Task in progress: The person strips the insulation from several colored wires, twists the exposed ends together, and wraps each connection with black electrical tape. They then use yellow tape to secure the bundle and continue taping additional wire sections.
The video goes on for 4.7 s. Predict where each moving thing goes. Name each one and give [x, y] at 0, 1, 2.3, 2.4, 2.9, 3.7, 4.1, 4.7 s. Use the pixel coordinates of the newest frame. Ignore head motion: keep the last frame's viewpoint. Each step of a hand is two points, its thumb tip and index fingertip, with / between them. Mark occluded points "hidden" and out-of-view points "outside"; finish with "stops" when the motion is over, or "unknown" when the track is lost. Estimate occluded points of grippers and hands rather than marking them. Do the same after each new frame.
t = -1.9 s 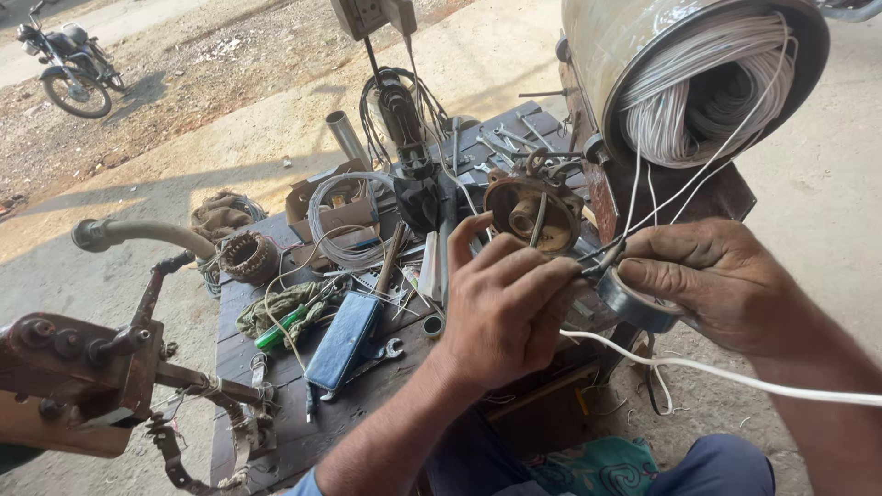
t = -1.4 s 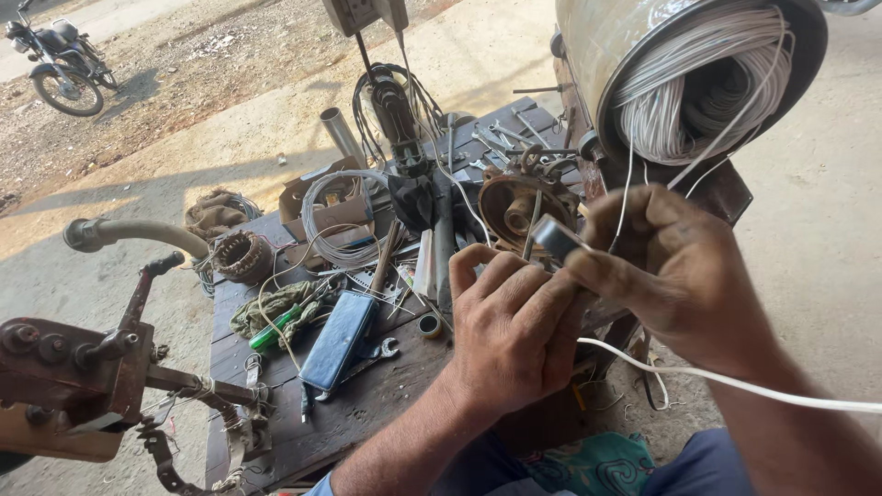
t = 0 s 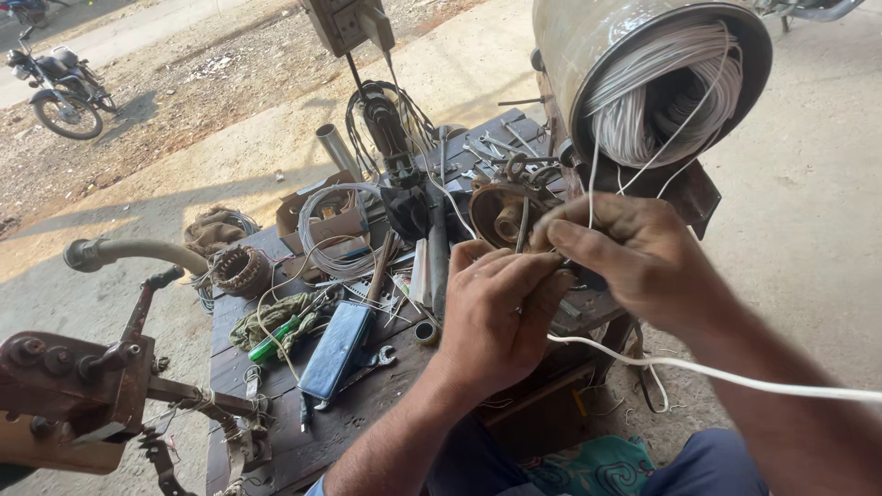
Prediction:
black electrical tape roll: hidden [546, 221] [588, 266] [589, 264] [551, 225] [586, 195] [585, 201] [568, 274]
white cable with spliced colored wires: [562, 265] [569, 264] [553, 253] [558, 247] [564, 263] [574, 252] [571, 253] [545, 249]
left hand: [567, 281]/[563, 265] [572, 278]/[563, 273] [555, 266]/[556, 257] [550, 260]/[551, 250] [565, 269]/[558, 256] [608, 322]/[600, 262] [588, 279]/[548, 194] [560, 269]/[564, 193]
right hand: [563, 234]/[546, 241] [561, 219]/[554, 207] [596, 243]/[560, 243] [589, 244]/[569, 237] [596, 233]/[575, 224] [626, 227]/[605, 200] [615, 226]/[619, 209] [621, 259]/[597, 226]

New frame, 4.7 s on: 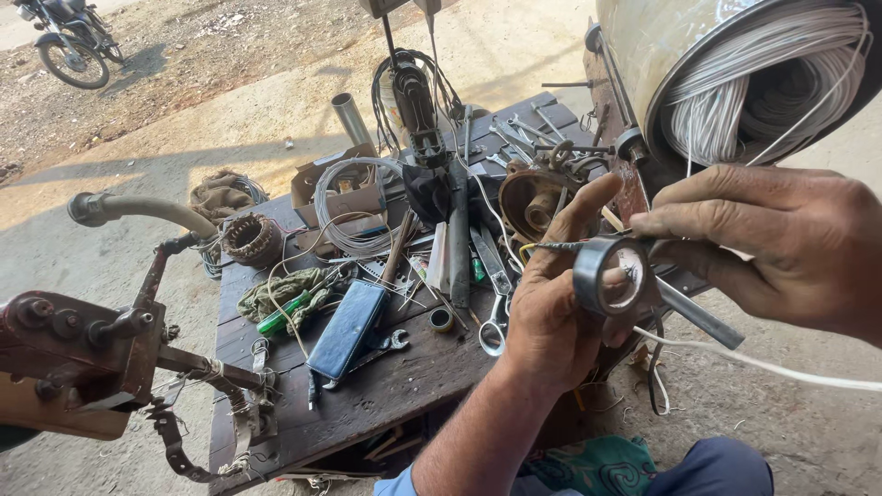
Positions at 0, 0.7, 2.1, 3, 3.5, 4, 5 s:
black electrical tape roll: [611, 276] [647, 281] [626, 306] [620, 318] [606, 315] [592, 312] [595, 315]
white cable with spliced colored wires: [586, 247] [600, 259] [601, 266] [599, 278] [602, 273] [609, 281] [612, 287]
left hand: [607, 271]/[612, 188] [628, 266]/[626, 231] [621, 297]/[600, 214] [623, 306]/[615, 244] [651, 319]/[619, 210] [595, 298]/[617, 316] [564, 293]/[601, 311]
right hand: [669, 265]/[646, 227] [642, 258]/[626, 203] [655, 284]/[631, 259] [648, 298]/[620, 279] [635, 268]/[660, 254] [651, 311]/[635, 280] [630, 337]/[620, 288]

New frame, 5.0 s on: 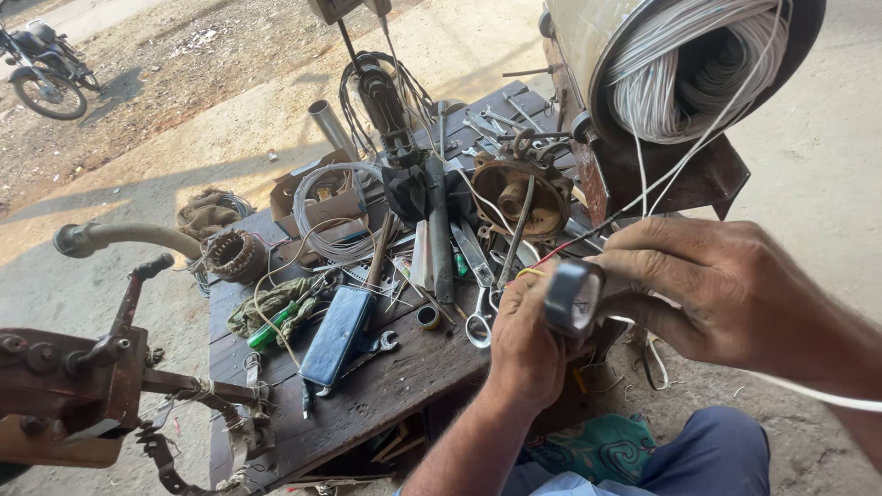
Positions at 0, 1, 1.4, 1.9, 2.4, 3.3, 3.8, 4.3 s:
black electrical tape roll: [573, 298] [562, 305] [559, 313] [556, 323] [566, 316] [589, 301] [621, 321] [646, 337]
white cable with spliced colored wires: [586, 269] [585, 274] [583, 284] [586, 295] [593, 288] [616, 286] [618, 294] [643, 281]
left hand: [541, 279]/[580, 293] [554, 303]/[585, 322] [603, 328]/[596, 214] [559, 300]/[589, 324] [580, 322]/[611, 240] [582, 264]/[573, 247] [594, 312]/[582, 262] [621, 306]/[645, 256]
right hand: [606, 316]/[592, 268] [604, 320]/[590, 280] [601, 278]/[635, 270] [616, 328]/[597, 297] [602, 283]/[638, 283] [665, 262]/[689, 258] [616, 327]/[596, 286] [643, 315]/[629, 314]

